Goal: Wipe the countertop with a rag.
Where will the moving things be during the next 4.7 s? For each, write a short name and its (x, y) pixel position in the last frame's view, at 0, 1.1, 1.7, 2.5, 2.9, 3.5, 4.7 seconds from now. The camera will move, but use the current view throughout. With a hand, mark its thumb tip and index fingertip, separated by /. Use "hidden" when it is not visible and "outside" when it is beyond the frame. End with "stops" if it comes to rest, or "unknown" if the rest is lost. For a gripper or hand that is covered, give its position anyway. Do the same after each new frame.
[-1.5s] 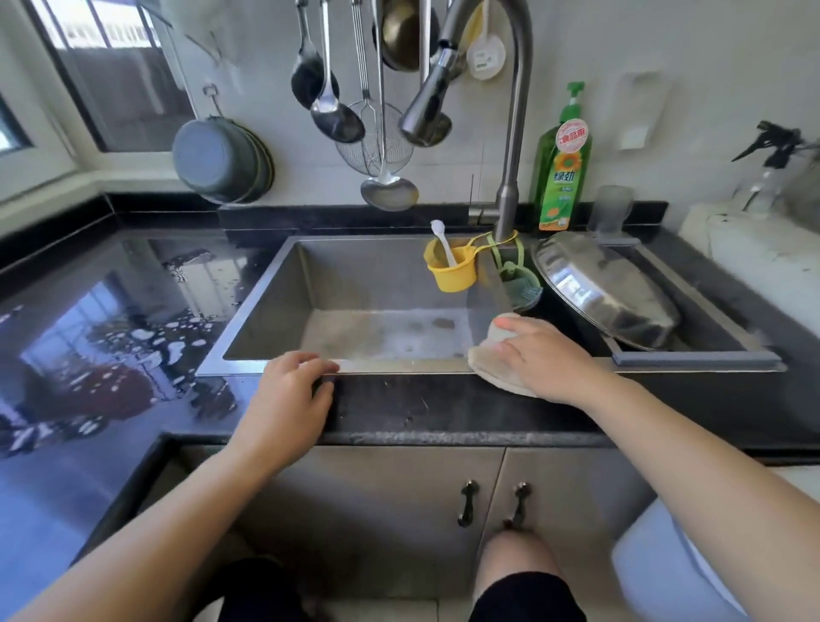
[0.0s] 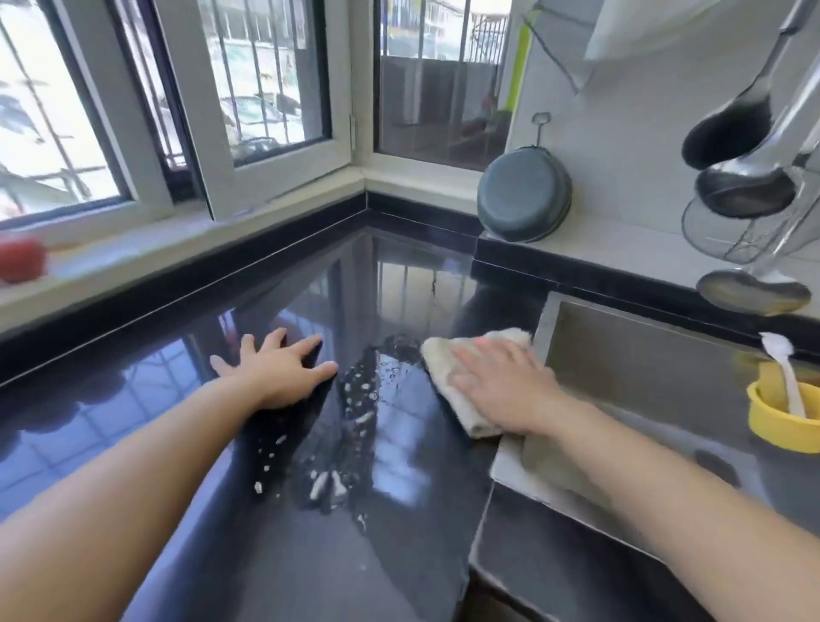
off-white rag: (471, 378) (393, 274) (397, 338) (383, 294) (260, 376) (438, 364) (539, 301)
left hand: (338, 356)/(323, 333) (348, 309)/(338, 287) (329, 309)/(332, 290) (164, 333)/(212, 329) (72, 373)/(108, 375) (155, 383)/(130, 413) (397, 307)/(387, 294)
right hand: (458, 369)/(453, 348) (375, 271)/(381, 263) (385, 339)/(376, 324) (358, 281)/(362, 296) (243, 375)/(233, 373) (407, 350)/(407, 351) (520, 295)/(529, 289)

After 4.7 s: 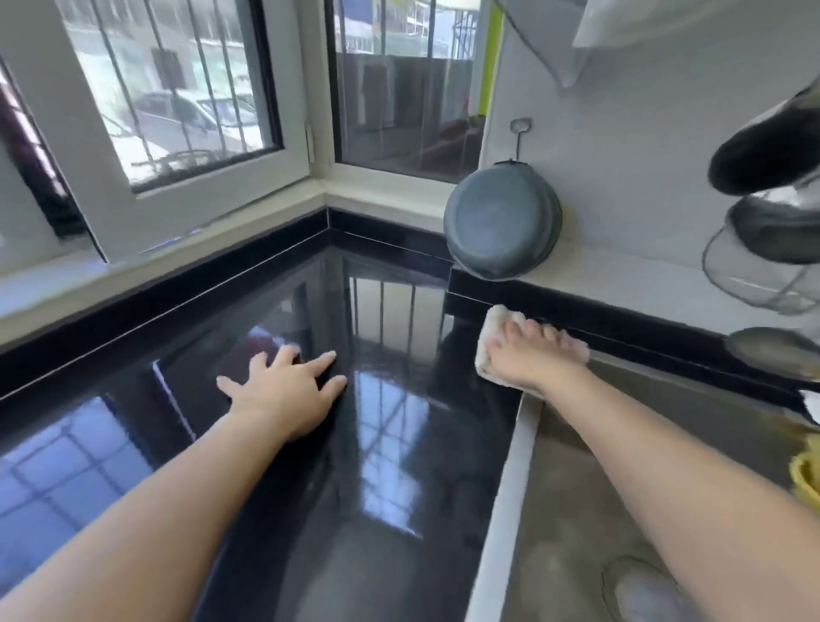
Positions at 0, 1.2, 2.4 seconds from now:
off-white rag: (523, 351) (375, 303) outside
left hand: (342, 371)/(333, 350) (108, 378)/(137, 384) outside
right hand: (499, 348)/(511, 334) (342, 302)/(344, 298) outside

